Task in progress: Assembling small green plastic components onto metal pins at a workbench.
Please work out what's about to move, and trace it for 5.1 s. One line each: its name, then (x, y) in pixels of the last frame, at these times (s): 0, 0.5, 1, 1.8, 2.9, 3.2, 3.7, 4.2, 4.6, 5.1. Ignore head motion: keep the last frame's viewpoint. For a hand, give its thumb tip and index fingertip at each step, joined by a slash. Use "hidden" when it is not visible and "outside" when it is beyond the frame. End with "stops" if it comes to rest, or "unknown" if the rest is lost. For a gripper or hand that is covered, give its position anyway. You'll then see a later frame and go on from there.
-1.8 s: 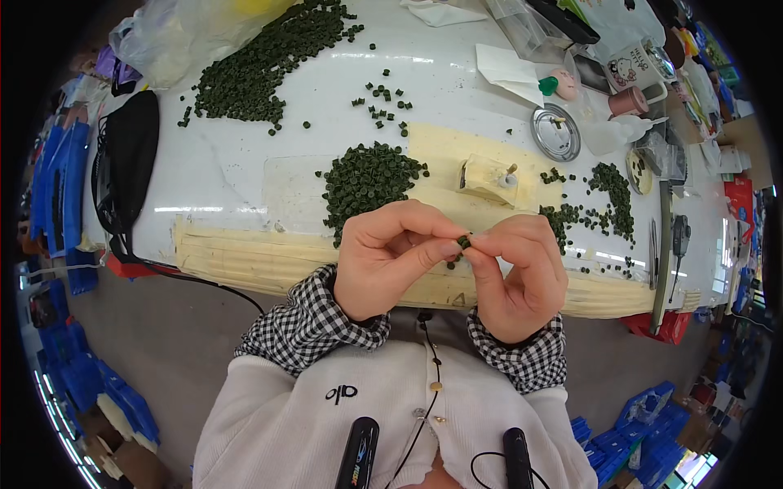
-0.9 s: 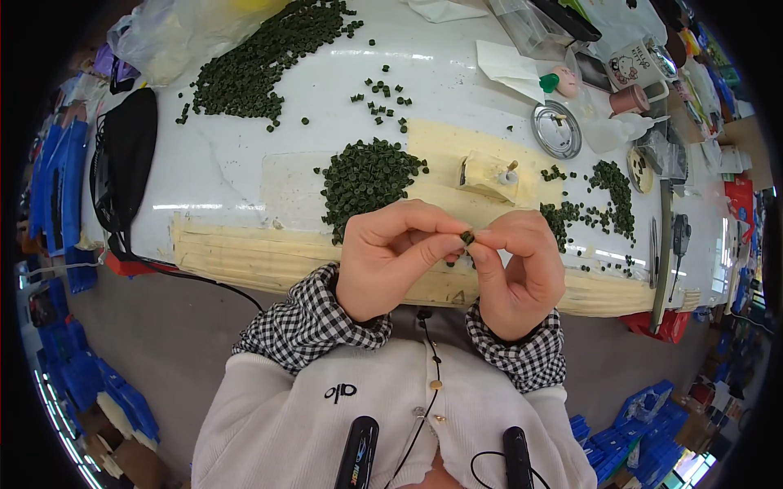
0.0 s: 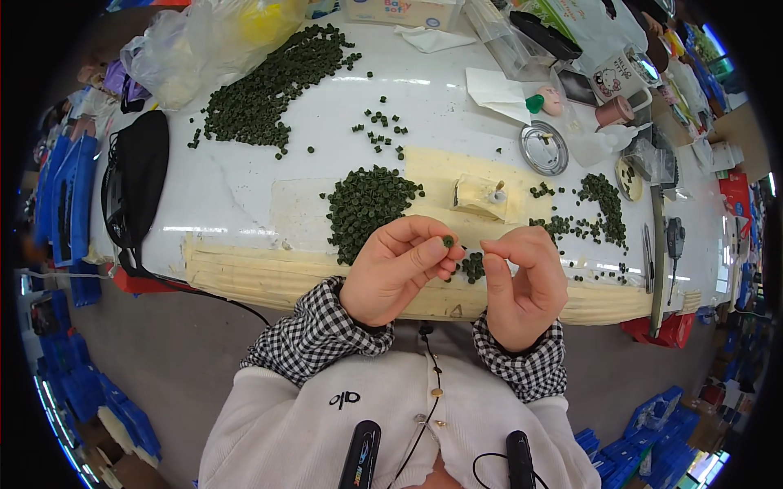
small green plastic component: (448, 241) (444, 239) (446, 240) (448, 242) (444, 243) (444, 243) (440, 258) stops

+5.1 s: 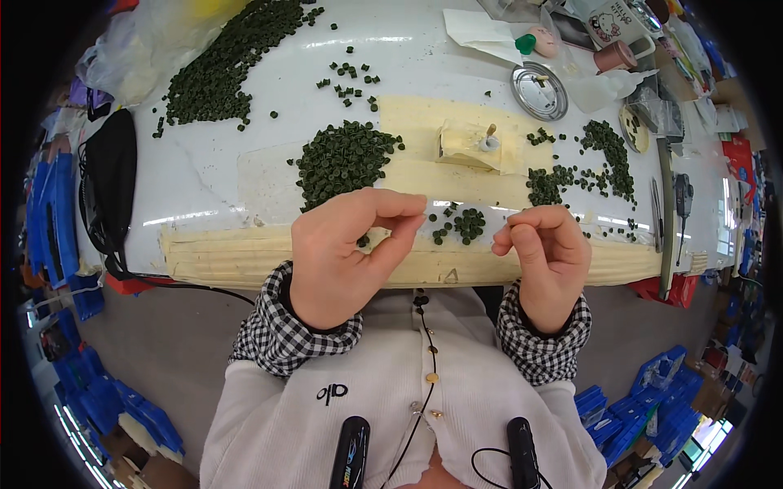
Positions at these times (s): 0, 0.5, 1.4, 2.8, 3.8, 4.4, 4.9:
left hand: (408, 222)/(412, 208) (427, 216)/(444, 196) (424, 217)/(435, 196) (429, 230)/(440, 210) (426, 225)/(438, 207) (428, 225)/(437, 205) (425, 219)/(430, 197)
right hand: (512, 231)/(511, 220) (485, 225)/(473, 206) (467, 219)/(476, 207) (459, 237)/(460, 212) (457, 242)/(454, 208) (458, 240)/(452, 207) (504, 138)/(514, 115)

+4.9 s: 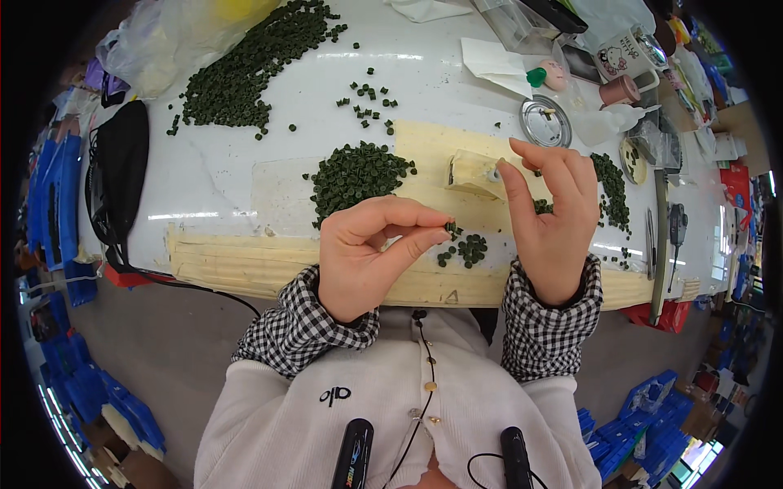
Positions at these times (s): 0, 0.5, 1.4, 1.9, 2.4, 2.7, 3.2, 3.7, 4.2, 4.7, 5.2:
small green plastic component: (450, 227) (452, 230) (454, 230) (451, 229) (445, 223) (448, 226) (434, 232) (436, 240) hidden hidden hidden
small green plastic component: hidden hidden hidden hidden hidden hidden hidden hidden (470, 237) (457, 248) (447, 212)
thin metal pin tool with tan handle: (499, 164) (507, 224) (504, 198) (508, 167) (503, 163) stops
left hand: (433, 241)/(439, 222) (435, 242)/(441, 222) (435, 243)/(444, 222) (433, 241)/(440, 222) (427, 238)/(436, 217) (431, 236)/(439, 219) (412, 244)/(420, 233) (413, 248)/(423, 237) (447, 241)/(461, 234) (439, 252)/(453, 246) (430, 223)/(439, 212)
right hand: (511, 170)/(521, 149) (512, 217)/(529, 207) (530, 178)/(530, 179) (511, 155)/(530, 158) (493, 241)/(494, 211) (462, 262)/(461, 225) (546, 207)/(554, 194) (546, 175)/(554, 166) (473, 249)/(486, 227) (468, 258)/(467, 231) (638, 433)/(633, 402)

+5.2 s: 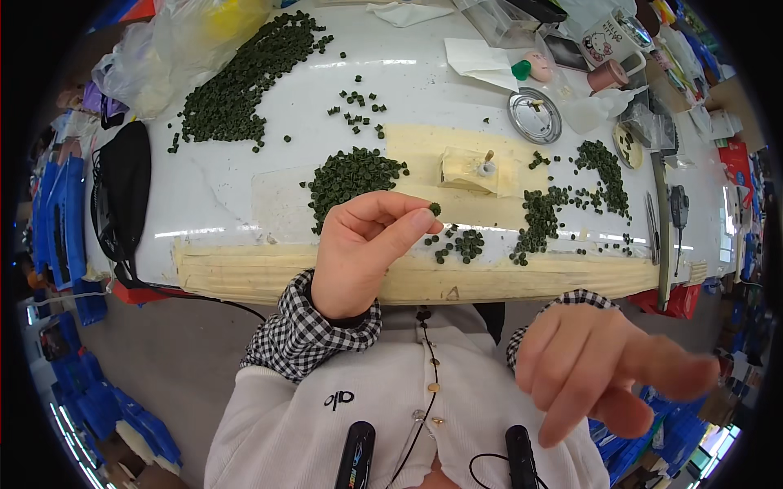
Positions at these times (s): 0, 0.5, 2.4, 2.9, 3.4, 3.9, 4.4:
small green plastic component: (434, 209) (426, 208) (428, 208) (425, 209) (428, 208) (425, 208) (447, 234)
left hand: (419, 221)/(427, 210) (407, 219)/(418, 206) (410, 220)/(421, 207) (407, 222)/(417, 209) (411, 221)/(422, 208) (407, 220)/(418, 207) (430, 243)/(435, 237)
right hand: (641, 417)/(626, 382) outside/(575, 472) unknown

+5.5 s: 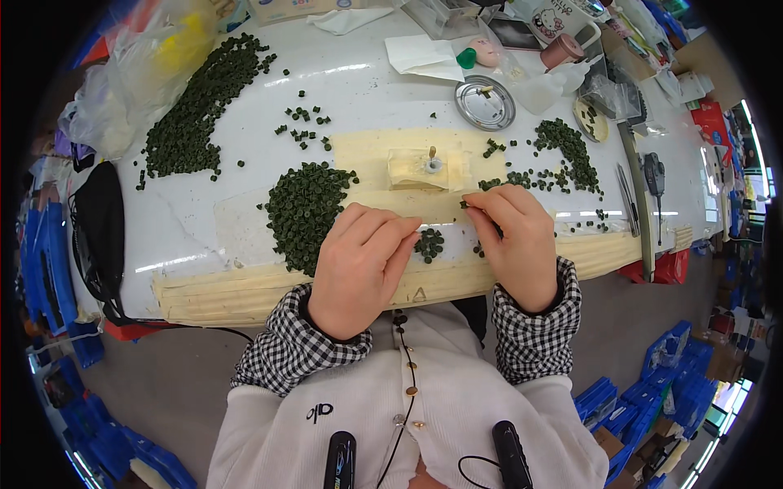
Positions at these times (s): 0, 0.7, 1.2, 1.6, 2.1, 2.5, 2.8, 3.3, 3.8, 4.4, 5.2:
small handful of green plastic pieces: (493, 148) (493, 148) (486, 148) (495, 141) (388, 241) (358, 240) (278, 153) hidden hidden hidden hidden
left hand: (410, 239)/(413, 223) (386, 239)/(387, 221) unknown
right hand: (477, 212)/(477, 202) (508, 155)/(504, 136) (494, 151)/(488, 140) (501, 144)/(496, 132) (427, 271)/(392, 241) (471, 238)/(463, 216) (607, 219)/(611, 198) (575, 209)/(576, 192) (555, 211)/(556, 198) (549, 218)/(548, 203) (541, 211)/(540, 196)

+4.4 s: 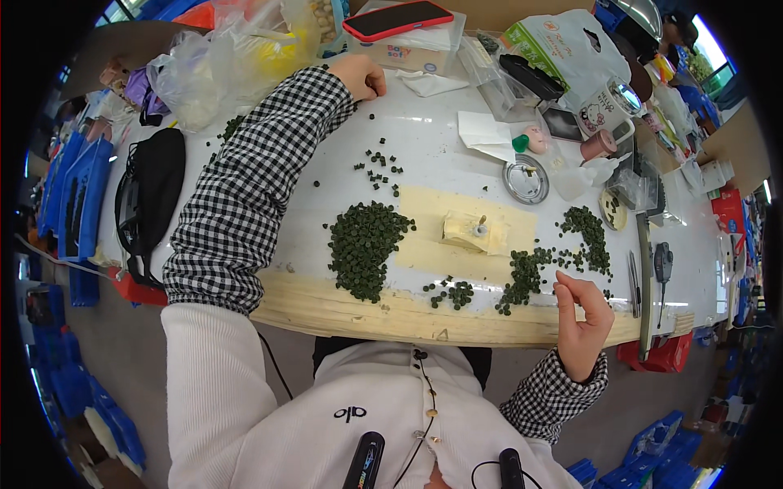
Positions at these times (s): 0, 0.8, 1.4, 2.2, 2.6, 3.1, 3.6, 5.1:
left hand: (371, 90)/(380, 88) (371, 95)/(385, 80) (379, 96)/(381, 89) (363, 121)/(364, 115) (371, 266)/(377, 256) (350, 92)/(347, 86) (363, 90)/(360, 85) (358, 281)/(358, 270)
right hand: (561, 288)/(562, 275) (555, 281)/(557, 269) (554, 284)/(556, 272) (507, 301)/(508, 288) (453, 311)/(456, 302) (455, 318)/(457, 307) (467, 315)/(471, 304) (540, 228)/(539, 213)

